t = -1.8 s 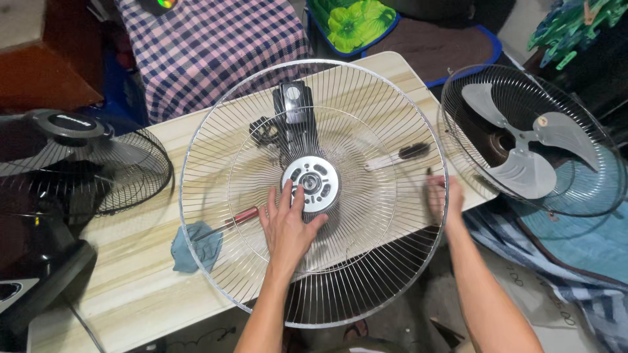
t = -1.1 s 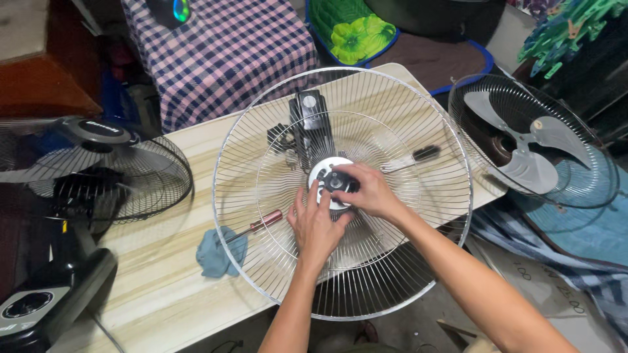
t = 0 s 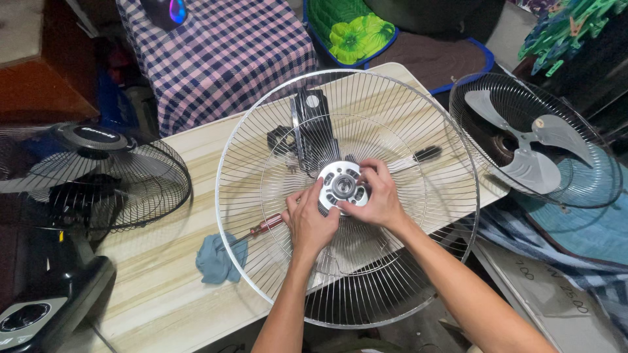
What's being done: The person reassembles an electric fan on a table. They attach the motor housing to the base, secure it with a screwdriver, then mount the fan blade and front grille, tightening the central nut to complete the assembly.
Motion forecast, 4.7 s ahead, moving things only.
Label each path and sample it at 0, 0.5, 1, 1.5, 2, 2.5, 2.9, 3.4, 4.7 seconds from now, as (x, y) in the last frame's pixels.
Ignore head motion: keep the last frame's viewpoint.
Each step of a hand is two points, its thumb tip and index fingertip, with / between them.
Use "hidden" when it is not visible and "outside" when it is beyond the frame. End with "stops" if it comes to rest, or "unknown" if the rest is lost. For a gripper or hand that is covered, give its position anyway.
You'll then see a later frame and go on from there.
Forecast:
left hand: (335, 209)/(319, 180) (332, 211)/(319, 179) (331, 209)/(319, 179) (331, 208)/(321, 180) (331, 207)/(319, 179) (342, 211)/(320, 182) (340, 214)/(320, 184) (341, 214)/(320, 183) (294, 216)/(290, 207)
right hand: (342, 203)/(357, 177) (347, 200)/(362, 182) (347, 195)/(361, 181) (351, 194)/(367, 184) (346, 201)/(349, 175) (342, 204)/(333, 175) (337, 201)/(331, 176) (329, 196)/(340, 179) (362, 203)/(371, 192)

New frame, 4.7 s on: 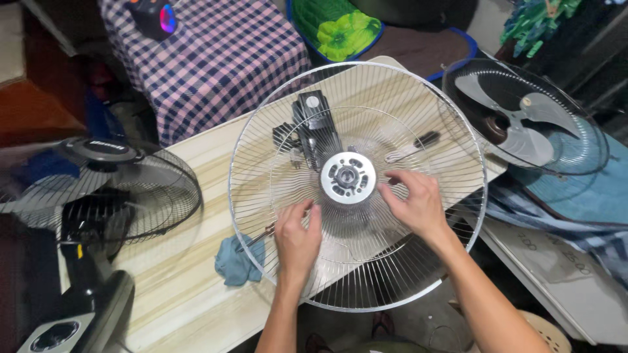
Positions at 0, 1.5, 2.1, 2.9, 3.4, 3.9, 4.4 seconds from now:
grey three-wing fan blade: (515, 118) (533, 52) (390, 126) (290, 282) (319, 254) (334, 229) (301, 202)
left hand: (315, 207)/(309, 199) (529, 136)/(524, 128) (373, 208)/(347, 199) (290, 296)/(287, 293) (321, 273)/(326, 274) (333, 241)/(328, 243) (300, 212)/(297, 216)
right hand: (380, 187)/(388, 175) (550, 110)/(542, 102) (480, 132)/(464, 128) (404, 209)/(408, 199) (340, 252)/(324, 245) (359, 231)/(344, 225) (344, 173)/(344, 168)

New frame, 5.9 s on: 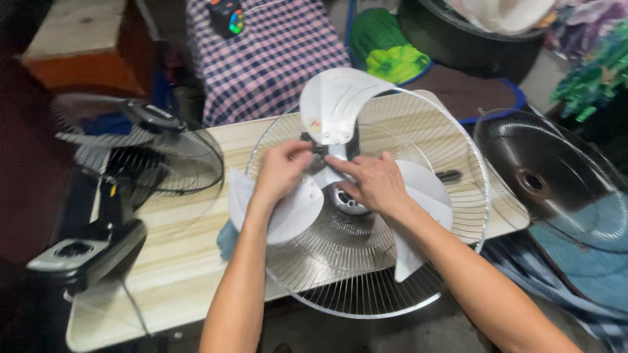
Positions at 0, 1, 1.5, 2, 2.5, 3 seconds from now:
grey three-wing fan blade: (336, 167) (359, 157) (363, 153) (362, 154) (364, 159) (364, 163)
red-handled screwdriver: hidden (274, 236) (249, 258) (342, 230) (346, 223) (349, 223)
left hand: (308, 155)/(309, 144) (278, 228)/(271, 226) (253, 251)/(231, 234) (348, 242)/(339, 212) (352, 235)/(343, 207) (355, 232)/(346, 205)
right hand: (338, 183)/(328, 156) (363, 173)/(359, 143) (367, 170)/(364, 141) (368, 157)/(364, 142) (369, 161)/(365, 146) (367, 164)/(364, 148)

